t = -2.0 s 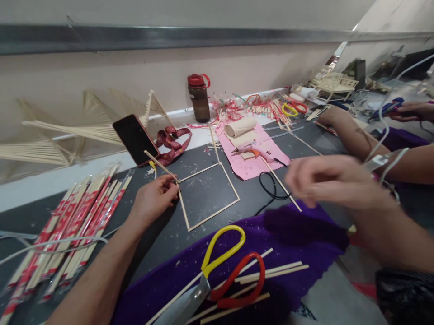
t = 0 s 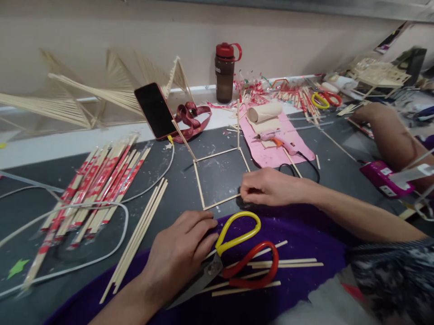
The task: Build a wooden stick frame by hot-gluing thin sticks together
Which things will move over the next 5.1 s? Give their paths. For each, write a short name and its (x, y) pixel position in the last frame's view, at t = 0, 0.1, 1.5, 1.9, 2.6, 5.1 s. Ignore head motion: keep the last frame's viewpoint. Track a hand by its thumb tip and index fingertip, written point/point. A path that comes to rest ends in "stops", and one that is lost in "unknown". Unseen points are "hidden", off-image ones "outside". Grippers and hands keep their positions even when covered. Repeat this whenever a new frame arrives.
left hand: (213, 236)/(217, 226) (217, 238)/(220, 223) (221, 242)/(227, 238) (220, 244)/(227, 240) (220, 244)/(225, 242) (218, 242)/(216, 246)
right hand: (245, 199)/(246, 202) (257, 208)/(254, 209) (261, 196)/(254, 198) (258, 207)/(255, 207) (259, 204)/(257, 208) unknown

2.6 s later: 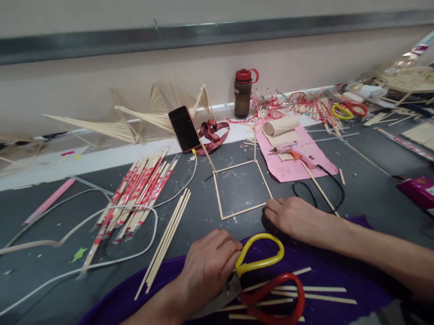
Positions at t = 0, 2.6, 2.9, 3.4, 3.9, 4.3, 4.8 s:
left hand: (238, 253)/(243, 252) (236, 252)/(234, 255) (227, 240)/(230, 245) (216, 227)/(214, 239) (216, 222)/(221, 229) (217, 226)/(220, 228) (209, 215)/(217, 224)

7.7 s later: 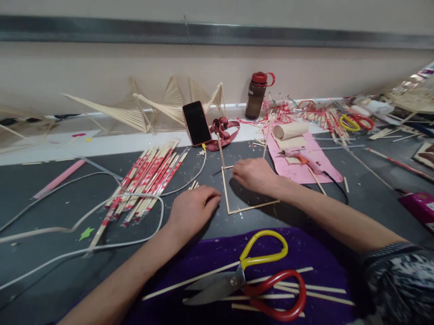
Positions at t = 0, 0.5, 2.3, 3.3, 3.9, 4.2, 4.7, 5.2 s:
left hand: (218, 197)/(220, 197) (221, 168)/(222, 168) (226, 170)/(225, 165) (226, 173)/(226, 165) (227, 172)/(227, 164) (228, 172)/(228, 163) (227, 171)/(228, 162) (226, 166)/(224, 157)
right hand: (235, 176)/(237, 177) (232, 166)/(229, 167) (229, 164)/(228, 164) (232, 217)/(233, 218) (228, 219)/(231, 219) (230, 219)/(232, 220) (231, 216)/(233, 218) (241, 198)/(239, 195)

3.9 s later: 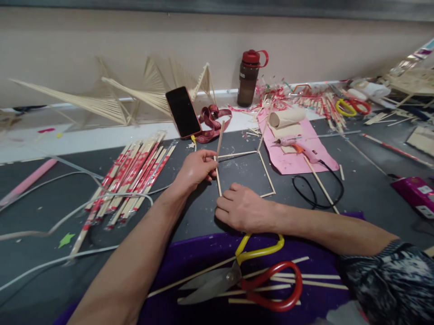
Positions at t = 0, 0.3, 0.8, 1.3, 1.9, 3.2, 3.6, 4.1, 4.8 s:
left hand: (219, 166)/(218, 156) (219, 165)/(219, 156) (219, 164)/(219, 155) (217, 159)/(215, 149) (215, 157)/(212, 148) (215, 164)/(215, 154) (216, 161)/(213, 153) (219, 159)/(216, 151) (214, 166)/(212, 160)
right hand: (222, 215)/(225, 215) (223, 215)/(226, 216) (224, 212)/(227, 213) (234, 194)/(231, 190) (251, 203)/(254, 203) (258, 207)/(257, 209) (271, 188)/(272, 189) (266, 165)/(268, 166) (265, 174)/(268, 176)

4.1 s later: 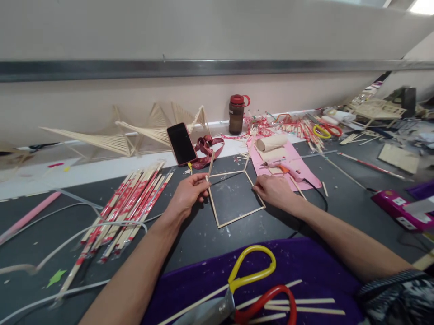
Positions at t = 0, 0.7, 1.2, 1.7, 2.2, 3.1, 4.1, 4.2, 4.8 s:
square wooden stick frame with two uprights: (234, 194) (233, 201) (234, 201) (233, 203) (234, 205) (233, 207) stops
left hand: (213, 184)/(210, 177) (209, 191)/(208, 185) (206, 190)/(206, 184) (209, 190)/(209, 188) (209, 193)/(209, 188) (209, 191)/(208, 192) stops
right hand: (256, 187)/(260, 188) (256, 195)/(260, 197) (250, 177)/(252, 175) (245, 179)/(247, 178) stops

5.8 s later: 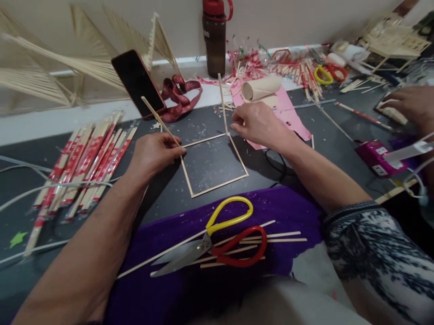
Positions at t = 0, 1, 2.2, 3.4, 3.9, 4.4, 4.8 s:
left hand: (185, 150)/(180, 147) (195, 200)/(197, 192) (191, 200)/(195, 201) (190, 201)/(196, 203) (192, 199)/(195, 201) (190, 200)/(194, 203) (188, 195)/(193, 195)
right hand: (235, 126)/(234, 126) (250, 181)/(244, 176) (246, 179)/(242, 182) stops

